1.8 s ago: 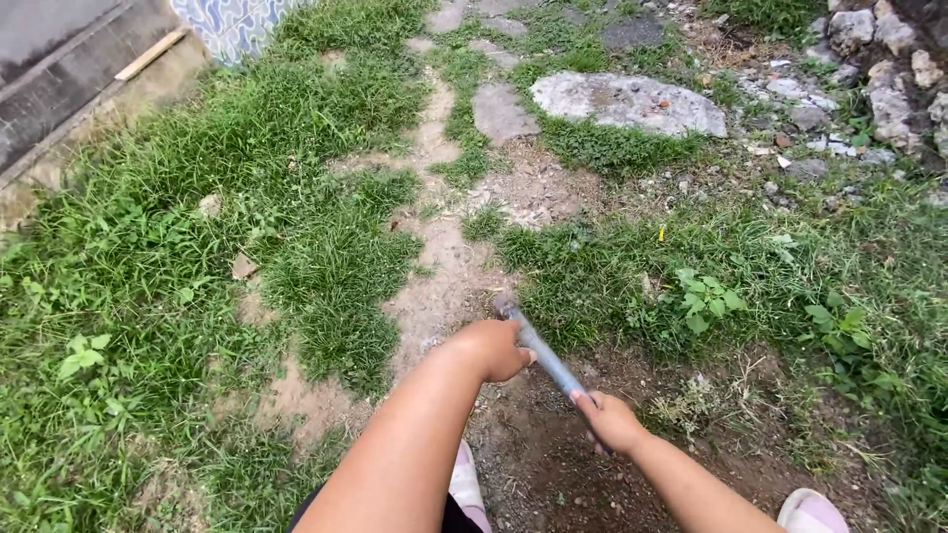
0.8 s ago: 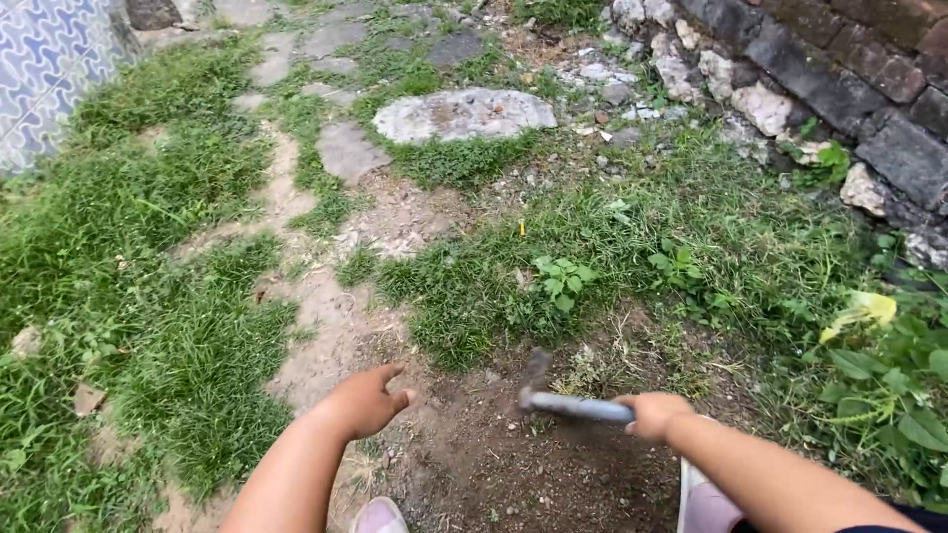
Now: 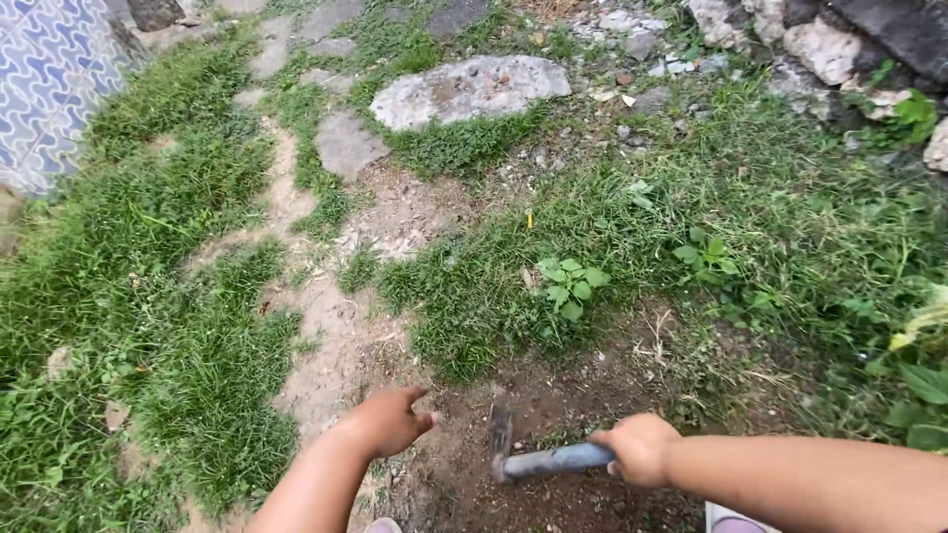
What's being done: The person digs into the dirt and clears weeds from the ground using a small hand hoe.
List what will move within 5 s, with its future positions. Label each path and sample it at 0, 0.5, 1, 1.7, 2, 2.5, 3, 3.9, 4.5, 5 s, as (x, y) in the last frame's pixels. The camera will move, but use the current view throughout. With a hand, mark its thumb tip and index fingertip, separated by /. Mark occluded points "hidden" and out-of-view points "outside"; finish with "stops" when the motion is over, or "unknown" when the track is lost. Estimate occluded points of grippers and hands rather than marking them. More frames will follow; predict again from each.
small hand hoe with grey handle: (557, 460) (766, 377) (654, 373) (928, 406) (771, 401) (829, 400) (600, 320) (405, 301) (369, 333) (404, 344)
left hand: (437, 418)/(425, 387) (429, 418)/(422, 383) (416, 426)/(411, 400) (417, 440)/(414, 405) (430, 447)/(419, 411) (586, 459)/(575, 423) (669, 312)/(675, 326) (416, 336)/(396, 317) (380, 356)/(358, 341) (408, 361)/(394, 343)
right hand: (617, 471)/(598, 442) (842, 397)/(828, 376) (714, 402)/(709, 373) outside (829, 461)/(840, 438) (866, 436)/(882, 443) (661, 348)/(676, 323) (514, 477)/(505, 462) (491, 474)/(485, 466) (495, 480)/(489, 476)

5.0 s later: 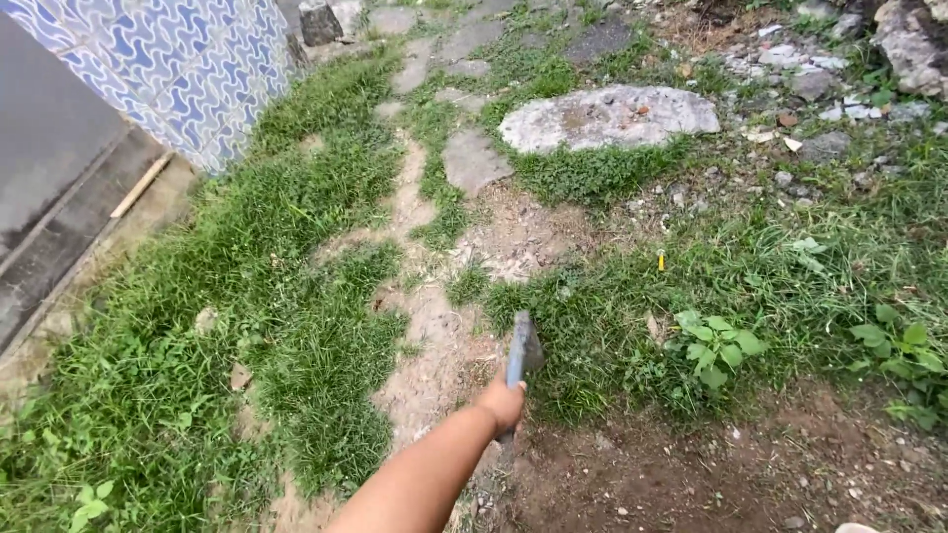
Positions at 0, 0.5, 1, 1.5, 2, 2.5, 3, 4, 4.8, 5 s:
small hand hoe with grey handle: (517, 363) (506, 370) (501, 359) (497, 342) (509, 377) (513, 378) (479, 336) (498, 395) (519, 359) (518, 391)
left hand: (521, 382)/(506, 360) (512, 384)/(507, 373) (506, 382)/(484, 357) (503, 375)/(487, 357) (514, 403)/(498, 384) (519, 396)/(502, 376) (493, 375)/(470, 351) (508, 418)/(488, 402) (524, 389)/(505, 368) (527, 412)/(520, 410)
right hand: outside/(611, 529) outside outside/(623, 531) outside/(619, 529) outside/(631, 530) outside/(642, 531) outside/(644, 532) outside/(648, 532) stops

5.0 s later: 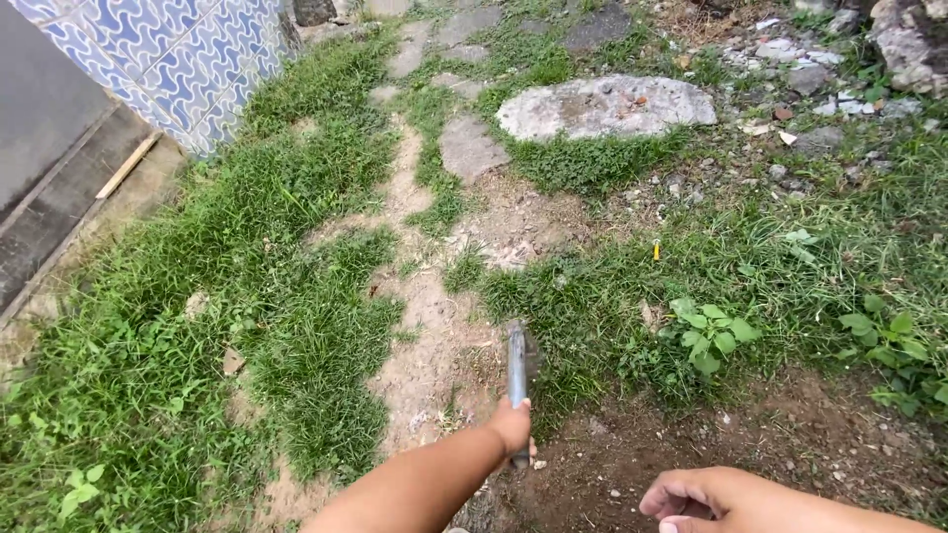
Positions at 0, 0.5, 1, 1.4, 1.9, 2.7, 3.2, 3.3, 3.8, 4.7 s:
small hand hoe with grey handle: (517, 379) (505, 277) (517, 378) (498, 293) (506, 350) (509, 328) (529, 406) (520, 387) (513, 273) (505, 328)
left hand: (526, 400)/(518, 398) (518, 331)/(494, 304) (522, 398)/(522, 403) (510, 347)/(496, 337) (515, 378)/(510, 378) (520, 369)/(514, 371) (541, 435)/(531, 444) (532, 411)/(526, 426) (526, 324)/(517, 328) (531, 387)/(495, 360)
right hand: (663, 521)/(646, 515) (668, 524)/(652, 517) (668, 521)/(648, 514) (667, 518)/(649, 511) (665, 524)/(651, 519) (666, 525)/(650, 518) (670, 529)/(657, 522) (670, 532)/(655, 524) (679, 528)/(665, 521) outside/(697, 532)

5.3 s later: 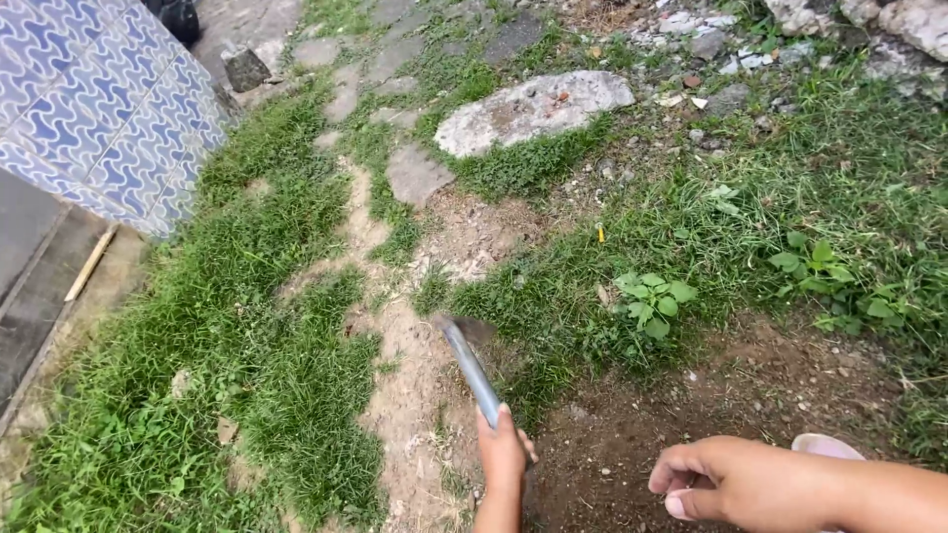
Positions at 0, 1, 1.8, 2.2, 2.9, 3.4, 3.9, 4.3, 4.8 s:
small hand hoe with grey handle: (476, 378) (506, 402) (511, 408) (527, 372) (499, 360) (493, 365) (515, 390) (481, 355) (515, 392)
left hand: (504, 406)/(486, 397) (537, 443)/(505, 425) (537, 437)/(520, 426) (549, 413)/(515, 389) (535, 406)/(497, 386) (526, 405)/(492, 389) (540, 431)/(510, 410) (520, 404)/(483, 385) (541, 438)/(509, 416)

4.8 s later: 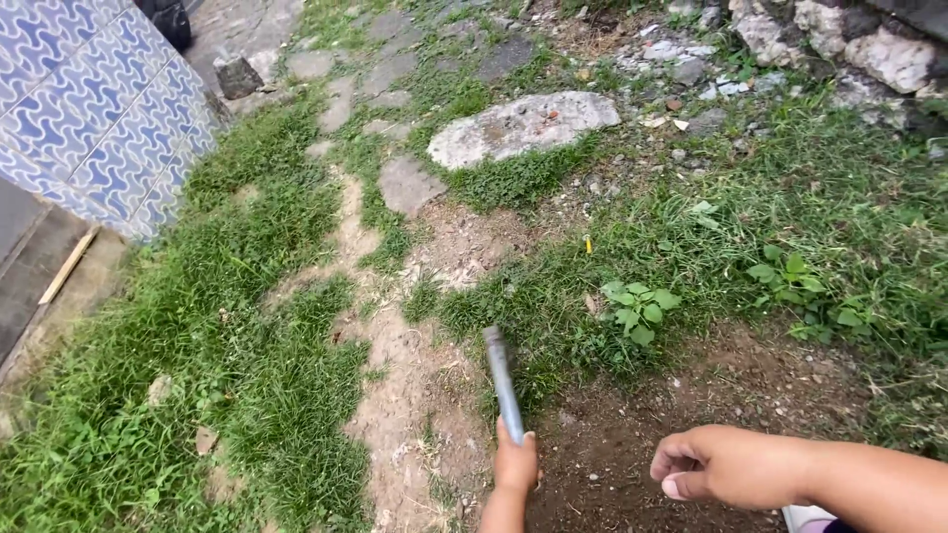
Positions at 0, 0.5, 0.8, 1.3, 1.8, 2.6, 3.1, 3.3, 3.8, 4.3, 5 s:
small hand hoe with grey handle: (505, 389) (484, 360) (511, 388) (512, 445) (501, 370) (508, 369) (527, 409) (502, 372) (560, 413) (538, 389) (505, 368)
left hand: (530, 435)/(499, 413) (519, 406)/(484, 386) (539, 433)/(511, 412) (544, 485)/(528, 479) (534, 428)/(495, 401) (549, 426)/(503, 399) (558, 449)/(519, 422) (542, 421)/(496, 397) (586, 462)/(547, 427) (564, 436)/(524, 406) (548, 417)/(501, 391)
right hand: (666, 493)/(654, 481) (670, 492)/(665, 482) (673, 479)/(667, 470) (641, 479)/(637, 464) (641, 484)/(636, 469) (649, 476)/(643, 463) (653, 471)/(648, 458) (652, 475)/(647, 462) (660, 477)/(654, 464) (667, 479)/(659, 466) (678, 487)/(670, 477)

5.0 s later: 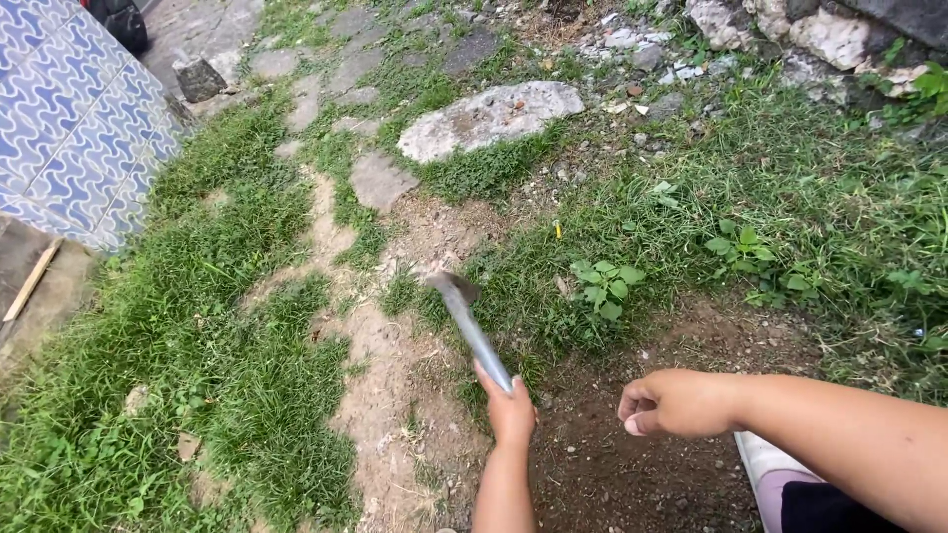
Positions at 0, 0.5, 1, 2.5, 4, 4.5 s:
small hand hoe with grey handle: (477, 341) (494, 363) (516, 382) (508, 366) (492, 342) (524, 371)
left hand: (520, 383)/(475, 363) (528, 398)/(495, 377) (543, 430)/(513, 406) (531, 407)/(503, 392) (530, 391)/(496, 375) (546, 411)/(523, 397)

